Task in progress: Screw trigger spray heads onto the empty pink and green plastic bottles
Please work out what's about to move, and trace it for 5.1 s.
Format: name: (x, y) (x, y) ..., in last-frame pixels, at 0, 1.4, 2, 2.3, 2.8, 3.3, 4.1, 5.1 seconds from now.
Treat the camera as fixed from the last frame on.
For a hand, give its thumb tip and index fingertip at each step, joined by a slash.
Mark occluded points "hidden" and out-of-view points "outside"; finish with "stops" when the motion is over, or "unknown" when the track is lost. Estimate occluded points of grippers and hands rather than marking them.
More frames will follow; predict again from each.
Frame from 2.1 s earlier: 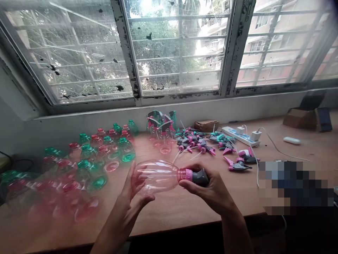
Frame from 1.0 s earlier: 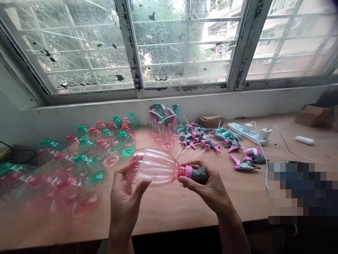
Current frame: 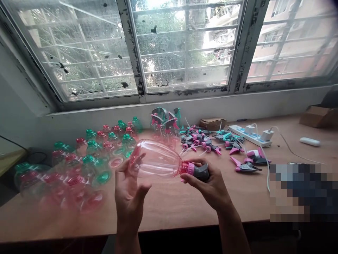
pink plastic bottle with trigger spray head: (163, 161) (168, 164) (166, 166) (169, 159) (167, 164) (169, 164) stops
left hand: (150, 176)/(135, 156) (161, 184)/(143, 156) (151, 176)/(141, 157) (154, 179)/(141, 158) (155, 180)/(143, 156) (157, 182)/(142, 157) (150, 184)/(138, 164) (150, 183)/(139, 161)
right hand: (180, 176)/(184, 165) (186, 172)/(187, 170) (184, 176)/(187, 167) (187, 169)/(188, 165) (186, 173)/(187, 166) (188, 171)/(189, 165) (191, 173)/(190, 167) (190, 172)/(190, 167)

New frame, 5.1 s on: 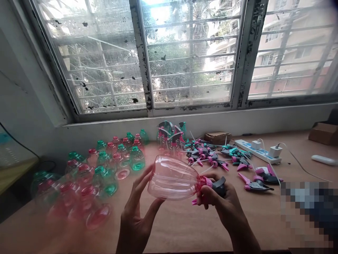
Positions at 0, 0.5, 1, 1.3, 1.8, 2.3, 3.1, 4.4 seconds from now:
pink plastic bottle with trigger spray head: (179, 179) (177, 178) (179, 178) (177, 181) (173, 181) (175, 179) (174, 180) (174, 172)
left hand: (162, 194)/(152, 172) (157, 189)/(150, 171) (164, 190)/(155, 169) (159, 192)/(150, 172) (157, 192)/(146, 172) (159, 191)/(148, 172) (164, 199)/(148, 171) (159, 186)/(152, 168)
right hand: (200, 185)/(199, 181) (199, 184)/(200, 179) (202, 186)/(201, 179) (195, 192)/(198, 181) (190, 195)/(193, 182) (195, 190)/(197, 180) (192, 189)/(194, 181) (192, 180)/(194, 178)

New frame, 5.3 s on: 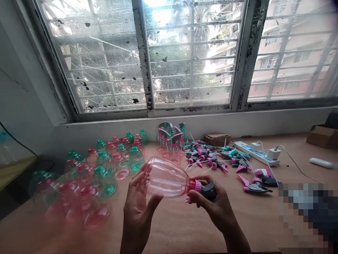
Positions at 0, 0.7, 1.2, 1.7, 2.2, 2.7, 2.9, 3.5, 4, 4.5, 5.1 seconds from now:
pink plastic bottle with trigger spray head: (173, 180) (181, 174) (182, 173) (179, 176) (176, 180) (173, 180) (173, 181) (173, 181) (172, 179) (175, 176) (174, 179)
left hand: (159, 188)/(148, 169) (164, 191)/(154, 167) (166, 185)/(158, 165) (157, 190)/(152, 175) (156, 191)/(148, 173) (159, 195)/(146, 171) (159, 193)/(148, 171) (156, 193)/(148, 175) (158, 191)/(146, 172) (162, 193)/(150, 170) (161, 199)/(148, 174)
right hand: (188, 191)/(191, 182) (202, 180)/(200, 177) (204, 181)/(203, 176) (200, 184)/(200, 178) (196, 188)/(196, 180) (194, 190)/(194, 183) (193, 191)/(195, 181) (193, 189)/(194, 180) (190, 189)/(192, 181) (192, 186)/(195, 179) (194, 189)/(196, 180)

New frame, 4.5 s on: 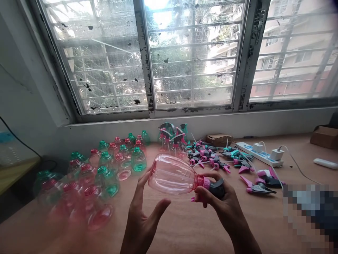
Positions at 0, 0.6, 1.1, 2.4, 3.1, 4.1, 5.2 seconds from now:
right hand: (196, 187)/(198, 179) (197, 189)/(199, 181) (195, 191)/(198, 181) (196, 189)/(196, 182) (203, 182)/(203, 179) (199, 187)/(199, 182) (197, 190)/(197, 189)

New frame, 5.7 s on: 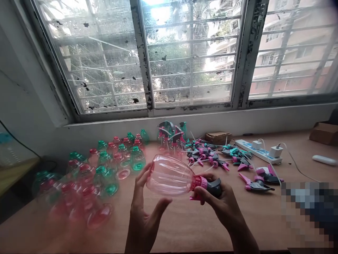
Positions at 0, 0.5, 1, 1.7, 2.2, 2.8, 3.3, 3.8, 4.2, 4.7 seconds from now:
left hand: (170, 193)/(153, 168) (166, 194)/(152, 169) (160, 192)/(149, 170) (163, 189)/(152, 169) (163, 193)/(150, 171) (162, 188)/(151, 168) (165, 189)/(153, 166) (160, 191)/(151, 168) (157, 186)/(151, 166) (157, 190)/(150, 170)

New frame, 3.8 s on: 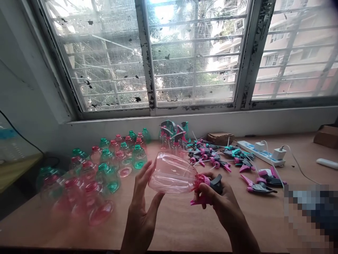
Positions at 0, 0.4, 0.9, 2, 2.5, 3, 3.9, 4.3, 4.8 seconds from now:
right hand: (198, 182)/(197, 182) (195, 185)/(195, 181) (196, 185)/(196, 182) (196, 181)/(196, 180) (196, 181)/(195, 179) (198, 183)/(198, 180) (196, 187)/(196, 182) (198, 185)/(199, 181) (194, 189)/(197, 181)

